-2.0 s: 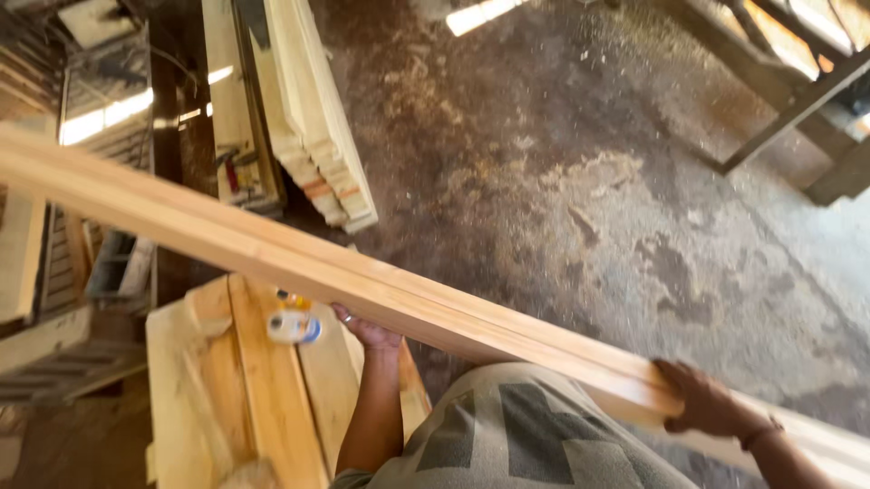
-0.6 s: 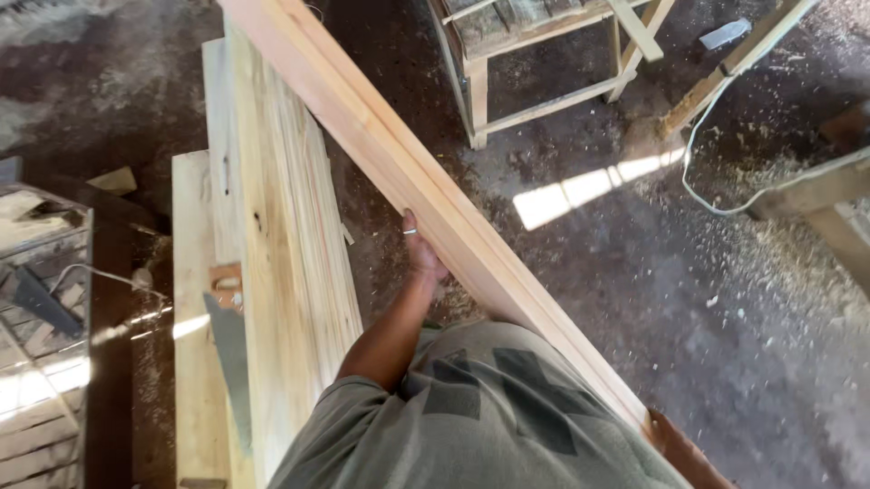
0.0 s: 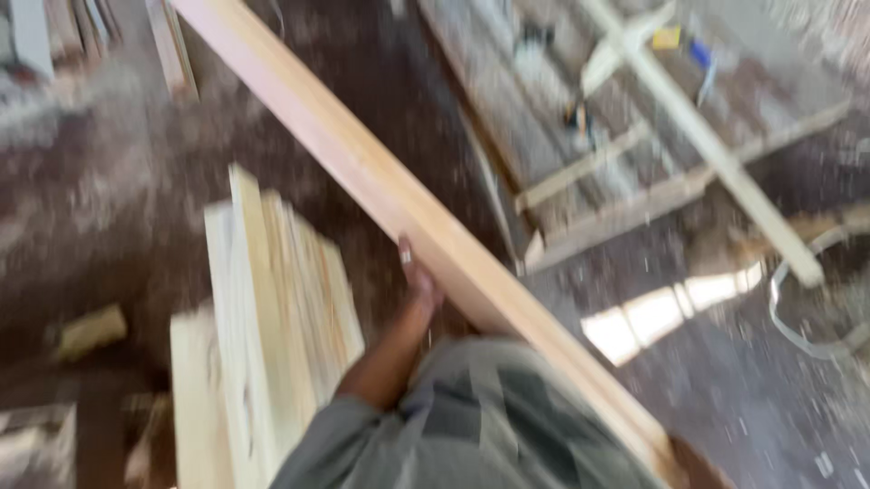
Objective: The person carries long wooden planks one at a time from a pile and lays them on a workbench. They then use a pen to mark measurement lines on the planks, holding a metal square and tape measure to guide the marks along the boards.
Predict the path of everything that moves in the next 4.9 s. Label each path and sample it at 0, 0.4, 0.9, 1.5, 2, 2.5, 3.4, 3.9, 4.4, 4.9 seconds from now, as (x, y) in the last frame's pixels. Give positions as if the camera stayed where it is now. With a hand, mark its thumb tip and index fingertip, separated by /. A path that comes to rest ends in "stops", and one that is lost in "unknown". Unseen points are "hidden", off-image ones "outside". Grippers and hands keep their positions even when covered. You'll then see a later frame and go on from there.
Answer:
long pinkish wooden plank: (435, 217) (427, 109) (457, 25) (482, 38) (497, 64) (538, 138) (672, 55) (703, 27) (566, 130) (526, 121)
long pinkish wooden plank: (421, 234) (414, 100) (439, 5) (466, 5) (492, 40) (520, 129) (751, 35) (751, 35) (529, 142) (508, 126)
left hand: (401, 243)/(430, 229) (396, 124)/(430, 122) (422, 29)/(449, 27) outside/(456, 13) (384, 124)/(384, 135) (409, 255)/(406, 250) (716, 182)/(653, 130) (710, 89)/(678, 51) (562, 254)/(531, 251) (563, 252)/(564, 260)
right hand: (643, 470)/(671, 411) (587, 327)/(622, 286) (541, 234)/(585, 201) (525, 177)/(564, 147) (517, 169)/(555, 148) (603, 241)/(603, 258) (750, 89)/(661, 84) (762, 32)/(683, 12) (623, 231)/(603, 200) (599, 246)/(585, 242)

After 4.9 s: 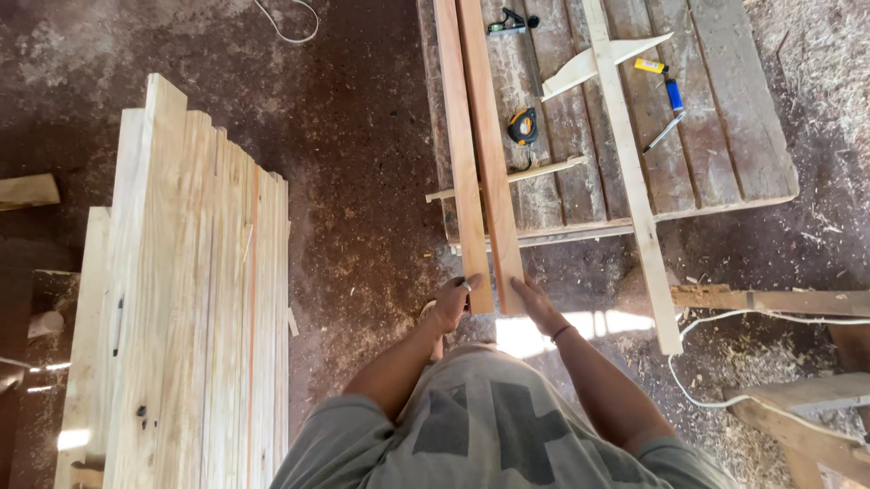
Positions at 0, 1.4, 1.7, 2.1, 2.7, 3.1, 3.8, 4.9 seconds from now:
long pinkish wooden plank: (487, 129) (487, 140) (490, 142) (492, 141) (573, 143) (615, 133) (539, 154) (508, 192)
long pinkish wooden plank: (459, 133) (440, 149) (452, 148) (460, 144) (471, 136) (467, 228) (462, 159) (476, 184)
left hand: (479, 274)/(482, 279) (430, 264)/(460, 266) (460, 272)/(462, 267) (477, 272)/(471, 266) (482, 271)/(462, 258) (466, 283)/(458, 274) (466, 284)/(456, 276) (418, 295)/(418, 283)
right hand: (513, 279)/(508, 268) (513, 276)/(509, 272) (514, 278)/(513, 274) (498, 300)/(513, 276) (628, 253)/(563, 226) (695, 203)/(583, 165) (577, 252)/(521, 239) (528, 281)/(515, 288)

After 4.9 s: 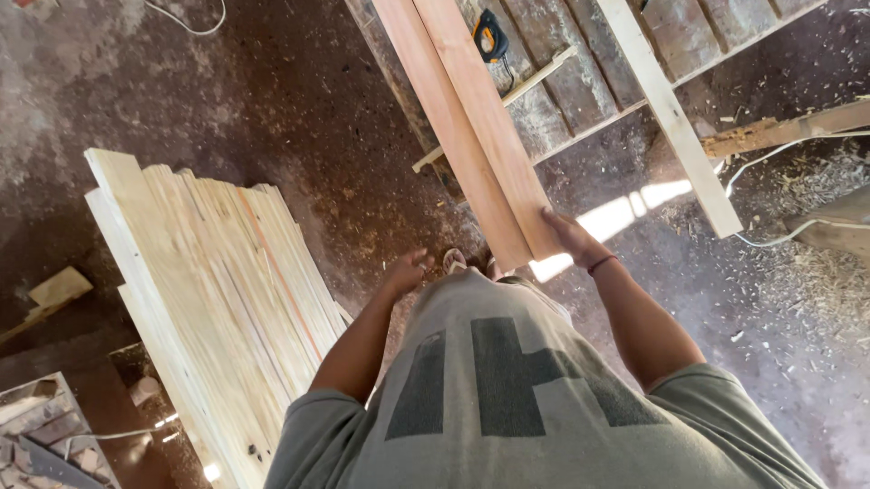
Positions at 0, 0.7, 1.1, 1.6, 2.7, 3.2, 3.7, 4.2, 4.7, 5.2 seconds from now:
long pinkish wooden plank: (487, 115) (463, 63) (470, 69) (481, 100) (468, 47) outside outside outside outside outside
long pinkish wooden plank: (449, 122) (423, 67) (424, 64) (447, 104) (428, 48) outside stops
left hand: (436, 259)/(432, 245) (484, 222)/(477, 229) (469, 179)/(469, 155) (481, 148)/(485, 106) (434, 138)/(452, 103) (431, 26)/outside (439, 22)/outside (436, 16)/outside outside outside
right hand: (542, 206)/(531, 215) (557, 228)/(551, 232) (576, 239)/(571, 239) (488, 261)/(552, 227) (543, 242)/(575, 250) (580, 245)/(575, 268) (595, 231)/(607, 254) (501, 168)/(546, 151) (496, 146)/(531, 134) (471, 116)/(509, 113)

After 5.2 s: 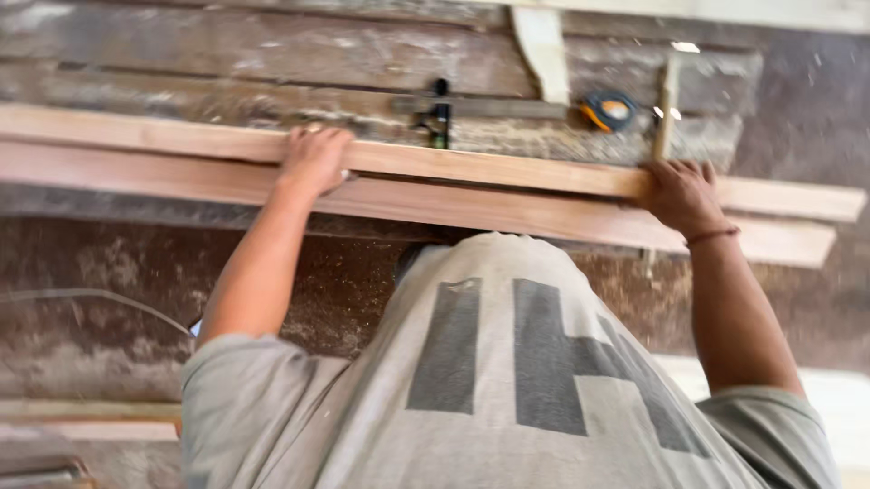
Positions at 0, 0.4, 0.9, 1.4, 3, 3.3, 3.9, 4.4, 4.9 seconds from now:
long pinkish wooden plank: (394, 160) (436, 162) (436, 162) (436, 162) (367, 167) (414, 176) (384, 176) (385, 183) (376, 176)
long pinkish wooden plank: (381, 198) (452, 209) (443, 207) (378, 226) (371, 196) (440, 206) (438, 210) (480, 215) (454, 207)
left hand: (354, 179)/(350, 140) (414, 208)/(395, 204) (326, 165)/(299, 191) (320, 192)/(311, 210) (355, 182)/(365, 143) (410, 227)/(430, 155) (531, 233)/(551, 168) (511, 232)/(527, 172) (515, 231)/(527, 170)
right hand: (617, 200)/(639, 160) (849, 209)/outside (848, 203)/(816, 212) (824, 254)/(808, 249) (633, 230)/(637, 173) (632, 232)/(652, 169) outside (864, 164)/(787, 162) (866, 162)/(784, 165)

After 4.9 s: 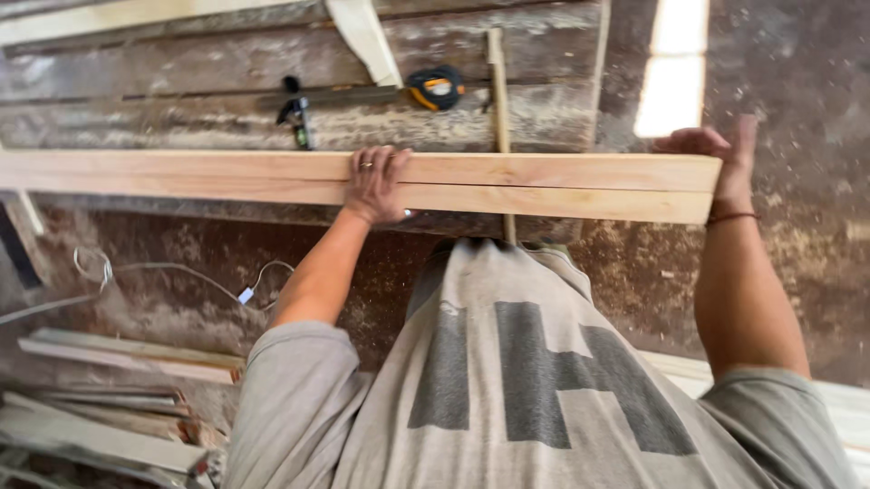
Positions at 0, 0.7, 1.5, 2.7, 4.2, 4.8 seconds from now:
long pinkish wooden plank: (340, 166) (356, 151) (356, 151) (389, 169) (383, 170) (322, 159)
long pinkish wooden plank: (337, 192) (352, 177) (352, 177) (381, 197) (372, 199) (321, 186)
metal combination square: (313, 105) (320, 98) (508, 179) (698, 187) (697, 198) (702, 193)
left hand: (417, 211)/(406, 152) (361, 119)/(352, 88) (519, 190)/(524, 186) (615, 236)/(634, 162) (622, 234)/(648, 175) (633, 213)/(659, 149)
right hand: (778, 108)/(696, 121) (758, 267)/(707, 250) (525, 249)/(552, 219) (664, 239)/(687, 192) (657, 243)/(692, 188) (692, 230)/(699, 187)

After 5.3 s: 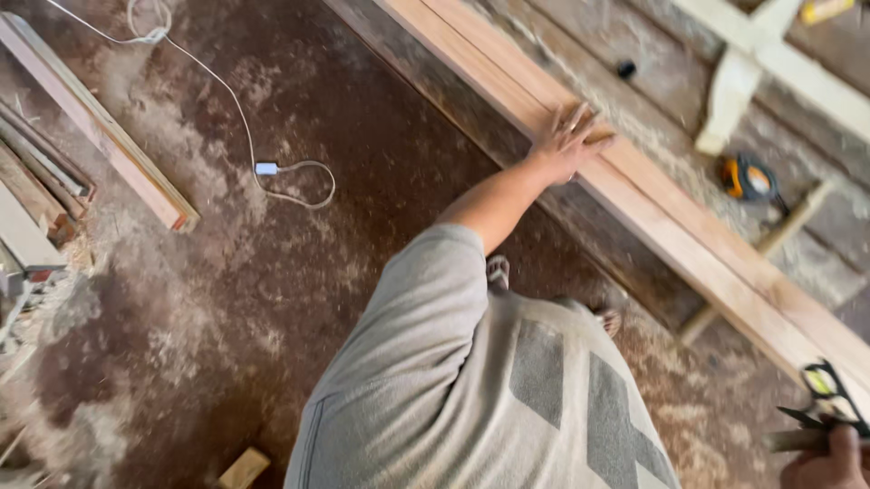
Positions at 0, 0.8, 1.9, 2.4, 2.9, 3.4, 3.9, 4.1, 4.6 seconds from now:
metal combination square: (818, 414) (573, 35) (597, 40) stops
long thin pale wooden strip: (775, 52) (775, 52) outside (331, 7) outside (382, 25) (573, 118) (592, 124) (589, 133)
left hand: (573, 175)/(616, 138) (473, 125)/(492, 76) outside outside (248, 32)/outside (314, 6)/outside outside (415, 6)/outside (435, 30)/(467, 4)
right hand: (814, 396)/(833, 389) (586, 46)/(589, 33) (540, 59)/(570, 14) (418, 157)/(439, 141) (269, 69)/(279, 54) (387, 83)/(405, 52) (572, 147)/(622, 124) (581, 144)/(625, 125) (579, 145)/(627, 131)

